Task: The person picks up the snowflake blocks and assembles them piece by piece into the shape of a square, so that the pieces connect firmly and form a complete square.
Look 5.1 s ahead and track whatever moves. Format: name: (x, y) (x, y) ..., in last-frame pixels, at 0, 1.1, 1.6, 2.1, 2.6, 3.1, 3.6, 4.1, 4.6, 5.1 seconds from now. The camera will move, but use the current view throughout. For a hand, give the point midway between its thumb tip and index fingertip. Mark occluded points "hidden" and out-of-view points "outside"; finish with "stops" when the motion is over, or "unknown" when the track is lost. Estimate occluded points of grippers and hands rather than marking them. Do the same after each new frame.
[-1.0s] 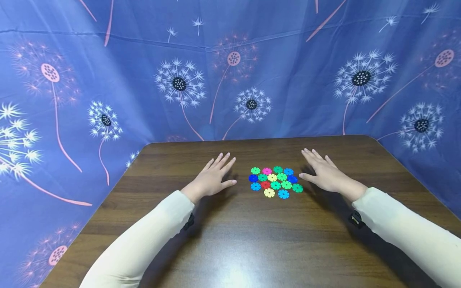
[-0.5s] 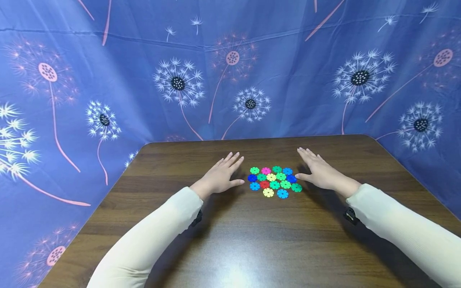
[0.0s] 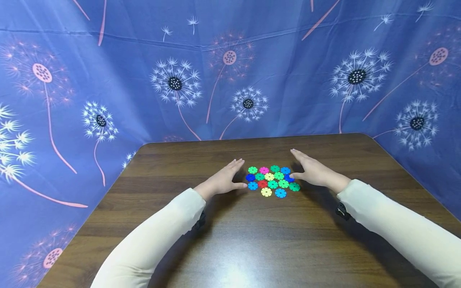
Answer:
dark blue snowflake block: (250, 178) (250, 178) (251, 178) (251, 177) (251, 177) (251, 177) (251, 175) (249, 173) (245, 168) (247, 167)
light blue snowflake block: (285, 170) (284, 170) (284, 170) (284, 169) (286, 169) (287, 169) (288, 168) (284, 164) (278, 165) (273, 165)
left hand: (250, 174) (257, 180) (258, 179) (257, 178) (257, 178) (256, 177) (257, 178) (254, 173) (250, 168) (252, 167)
right hand: (296, 163) (290, 168) (288, 169) (288, 170) (289, 171) (291, 170) (292, 167) (288, 162) (283, 164) (277, 165)

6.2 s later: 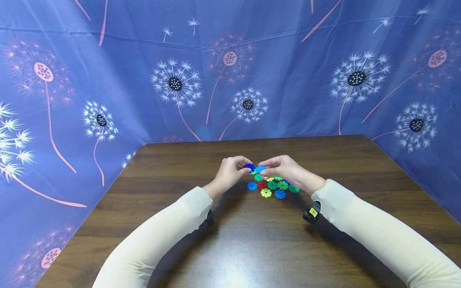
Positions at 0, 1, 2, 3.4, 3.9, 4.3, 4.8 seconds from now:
dark blue snowflake block: (249, 168) (248, 169) (246, 171) (238, 168) stops
light blue snowflake block: (260, 170) (256, 171) (254, 172) (248, 169) stops
right hand: (265, 169) (260, 171) (258, 173) (270, 170) (283, 176) (292, 182) (298, 189)

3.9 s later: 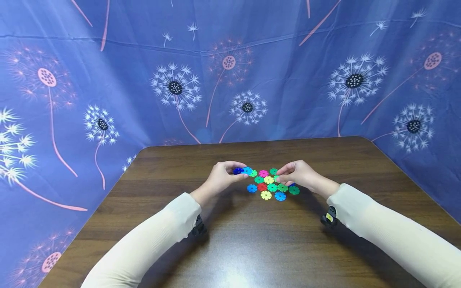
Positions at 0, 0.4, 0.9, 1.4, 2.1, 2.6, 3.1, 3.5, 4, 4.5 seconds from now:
green snowflake block: (294, 190) (294, 190) (293, 190) (293, 191) (288, 185) (273, 178) (260, 176) (257, 177) stops
right hand: (283, 178) (291, 183) (298, 190) (299, 192) (294, 184) (279, 178) (267, 175) (263, 175) stops

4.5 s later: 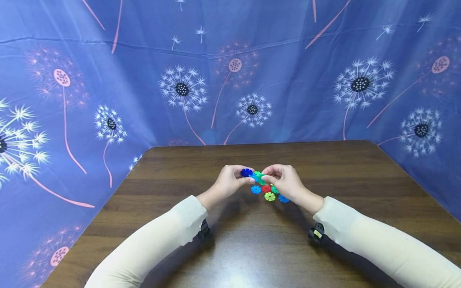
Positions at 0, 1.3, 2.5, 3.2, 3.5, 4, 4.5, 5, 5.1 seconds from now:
dark blue snowflake block: (246, 173) (243, 169) (241, 174) (239, 174) (238, 176) (236, 176) (237, 179) stops
light blue snowflake block: (254, 177) (252, 171) (248, 174) (246, 175) (245, 176) (243, 177) (244, 180) stops
right hand: (267, 178) (265, 171) (261, 172) (273, 169) (277, 170) (282, 174) (285, 179) stops

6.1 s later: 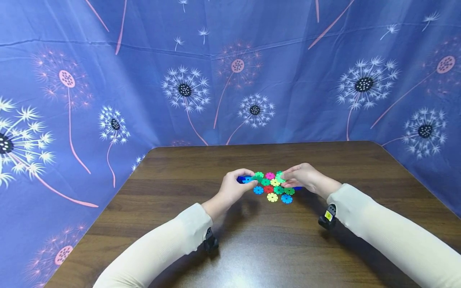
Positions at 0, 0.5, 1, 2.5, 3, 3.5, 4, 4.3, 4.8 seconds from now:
light green snowflake block: (280, 178) (275, 181) (271, 181) (267, 181) (265, 181) stops
right hand: (287, 177) (280, 179) (275, 179) (274, 175) (277, 174) (278, 176) (279, 179) (279, 181) (279, 184)

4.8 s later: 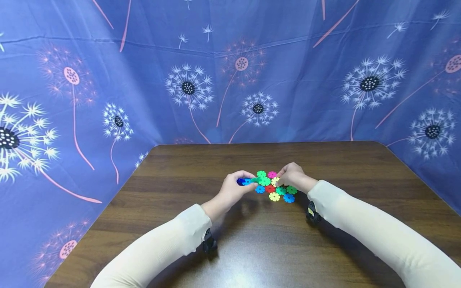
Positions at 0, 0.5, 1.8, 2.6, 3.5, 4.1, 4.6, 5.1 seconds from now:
dark blue snowflake block: (241, 182) (240, 180) (240, 182) (246, 187) (246, 197) (251, 197) (253, 200) (253, 200)
light blue snowflake block: (247, 182) (246, 181) (246, 181) (250, 185) (248, 193) (253, 192) (253, 196) (253, 196)
light green snowflake block: (264, 181) (264, 181) (264, 179) (261, 176) (257, 178) (254, 179) stops
yellow snowflake block: (276, 182) (276, 178) (272, 176) (267, 170) (256, 173) stops
right hand: (282, 183) (282, 182) (275, 179) (271, 174) (274, 169) (280, 178) (282, 189) (281, 191)

